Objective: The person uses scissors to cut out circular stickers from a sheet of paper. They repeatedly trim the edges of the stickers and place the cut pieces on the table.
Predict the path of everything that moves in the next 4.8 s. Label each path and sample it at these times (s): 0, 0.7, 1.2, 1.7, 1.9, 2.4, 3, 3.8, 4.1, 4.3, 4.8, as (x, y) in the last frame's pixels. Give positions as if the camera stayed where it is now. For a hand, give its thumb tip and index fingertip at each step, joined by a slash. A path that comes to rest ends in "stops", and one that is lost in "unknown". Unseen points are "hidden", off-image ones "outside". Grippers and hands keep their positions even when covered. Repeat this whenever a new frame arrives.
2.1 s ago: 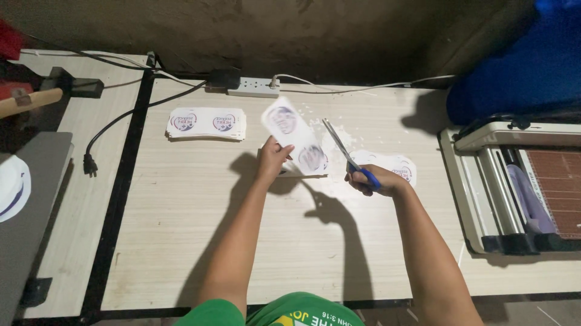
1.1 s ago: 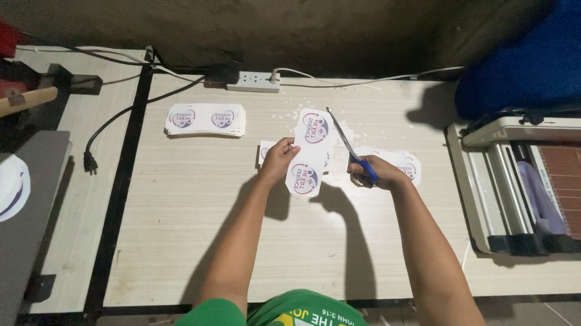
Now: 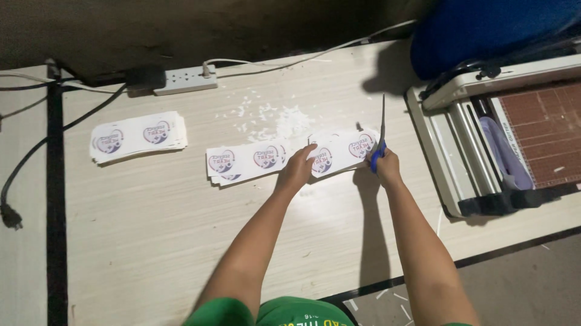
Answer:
blue-handled scissors: (381, 141) (390, 140) (394, 135) (397, 141) (398, 141) (391, 138) (267, 161) (304, 134) (310, 134) (310, 150) (310, 161)
white sheet with two heart logos: (340, 152) (350, 147) (348, 146) (349, 144) (350, 143) (346, 147) stops
white sheet with two heart logos: (244, 159) (244, 159) (244, 159) (244, 159) (244, 159) (244, 159) (244, 157) (246, 133) (248, 141) stops
left hand: (314, 158)/(315, 144) (337, 154)/(335, 133) (336, 172)/(345, 132) (335, 169)/(343, 130) (336, 168)/(341, 131) (289, 148)/(273, 127) (218, 173)/(204, 168) (227, 157)/(227, 153) (243, 153)/(245, 146) stops
right hand: (368, 153)/(368, 152) (374, 150)/(387, 152) (377, 143)/(385, 145) (381, 145)/(385, 148) (381, 147)/(386, 149) (379, 150)/(385, 146) (276, 178)/(278, 167) (283, 146)/(289, 141) (290, 151)/(295, 144) (304, 166)/(304, 162) (315, 180)/(310, 180)

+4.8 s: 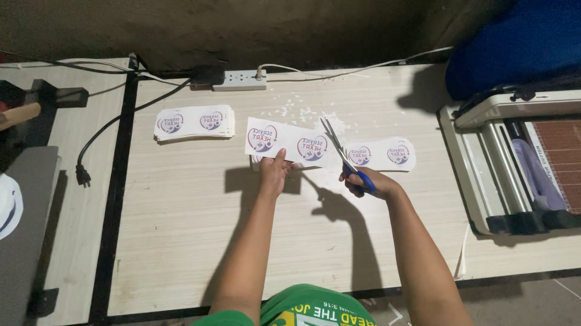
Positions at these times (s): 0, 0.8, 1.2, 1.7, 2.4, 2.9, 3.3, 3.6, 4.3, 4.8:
blue-handled scissors: (345, 160) (345, 160) (345, 160) (350, 162) (350, 156) (360, 133) (349, 137) (347, 156) stops
white sheet with two heart logos: (287, 143) (287, 142) (288, 142) (303, 156) (306, 158) (316, 157) (297, 136) (288, 130) (286, 133) (290, 136)
left hand: (283, 149)/(287, 146) (282, 148)/(287, 146) (282, 149)/(287, 145) (292, 152)/(293, 150) (295, 154)/(297, 151) (288, 143)/(304, 144) (298, 149)/(302, 152) (285, 143)/(288, 149) (284, 145)/(286, 155) (278, 141)/(278, 139)
right hand: (349, 177)/(342, 180) (349, 178)/(342, 180) (349, 179)/(342, 181) (349, 178)/(348, 179) (347, 171)/(349, 175) (340, 146)/(345, 147) (335, 147)/(338, 150) (351, 168)/(340, 173) (353, 175)/(341, 179) (346, 178)/(343, 180)

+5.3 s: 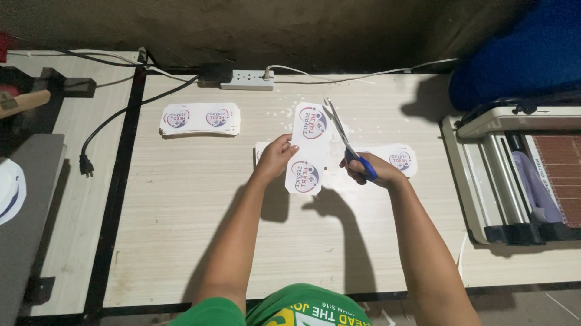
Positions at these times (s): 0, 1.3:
blue-handled scissors: (350, 149) (419, 146)
white sheet with two heart logos: (308, 149) (370, 158)
left hand: (297, 147)/(298, 139) (345, 154)/(350, 143)
right hand: (348, 163)/(343, 166) (399, 153)/(404, 153)

